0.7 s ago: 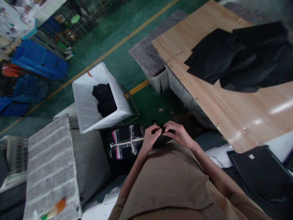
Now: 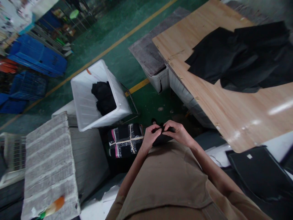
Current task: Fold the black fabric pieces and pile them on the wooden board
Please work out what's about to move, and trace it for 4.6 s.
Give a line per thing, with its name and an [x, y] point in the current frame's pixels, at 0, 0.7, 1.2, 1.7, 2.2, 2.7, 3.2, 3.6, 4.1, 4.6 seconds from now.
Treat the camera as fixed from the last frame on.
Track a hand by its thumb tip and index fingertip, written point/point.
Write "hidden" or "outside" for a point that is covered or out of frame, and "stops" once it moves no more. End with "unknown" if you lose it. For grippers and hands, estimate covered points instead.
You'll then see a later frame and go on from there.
left hand: [161, 130]/[161, 132] [163, 130]/[162, 133] [163, 131]/[162, 132] [161, 130]/[161, 132] [162, 131]/[163, 131] [163, 131]/[162, 132] [164, 131]/[165, 132] [164, 131]/[162, 135] [161, 129]/[158, 136] [156, 128]/[154, 135]

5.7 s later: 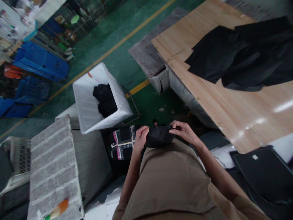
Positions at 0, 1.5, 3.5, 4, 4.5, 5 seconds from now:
left hand: [148, 128]/[146, 135] [159, 131]/[157, 135] unknown
right hand: [169, 130]/[175, 131] [163, 133]/[166, 133] unknown

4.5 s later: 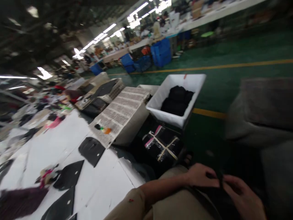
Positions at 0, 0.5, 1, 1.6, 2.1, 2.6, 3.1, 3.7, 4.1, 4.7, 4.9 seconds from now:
black fabric piece: [220, 193] [220, 194] [224, 201] [228, 201] [227, 201] [227, 203] [227, 202] [222, 198] [219, 194] [223, 195] [222, 192]
left hand: [220, 187]/[218, 184] [220, 186]/[219, 189] [224, 191]/[221, 193] [226, 196]/[226, 193] [226, 195]/[219, 195] [228, 195]/[218, 196] [231, 196]/[220, 197] [226, 188]/[212, 186] [218, 175]/[206, 175] [211, 162]/[201, 164] [214, 163]/[204, 166]
right hand: [223, 181]/[223, 181] [230, 188]/[228, 185] [235, 203]/[238, 205] [240, 202]/[241, 204] [238, 202]/[240, 204] [237, 201]/[238, 204] [234, 200]/[235, 204] [238, 203]/[238, 209] [242, 204]/[245, 211] [266, 207]/[263, 219] [260, 201]/[258, 215]

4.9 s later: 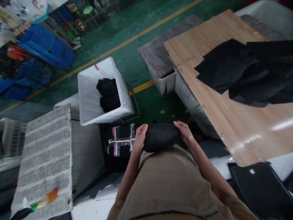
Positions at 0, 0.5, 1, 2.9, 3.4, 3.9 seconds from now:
left hand: [147, 125]/[146, 131] [154, 129]/[155, 131] [160, 131]/[158, 136] unknown
right hand: [174, 122]/[179, 128] [175, 119]/[176, 123] [162, 113]/[164, 118] unknown

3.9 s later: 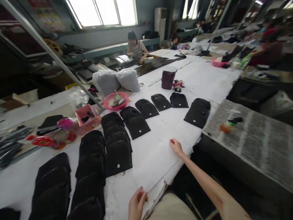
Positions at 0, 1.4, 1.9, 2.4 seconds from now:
large stack of black fabric pieces: [198, 112] [200, 118] [196, 123] [152, 163]
right hand: [171, 143]/[169, 142] [201, 109]/[202, 109] [192, 115]/[194, 113] [155, 155]/[157, 153]

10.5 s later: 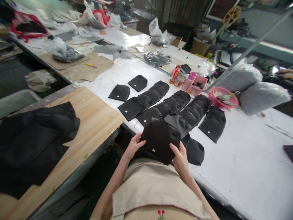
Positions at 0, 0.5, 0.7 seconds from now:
black fabric pieces with white sticker: [160, 141] [141, 146] [136, 148]
left hand: [147, 141]/[147, 134] [130, 146]/[134, 138] [125, 148]/[130, 139]
right hand: [169, 144]/[169, 139] [151, 141]/[152, 140] [143, 141]/[143, 139]

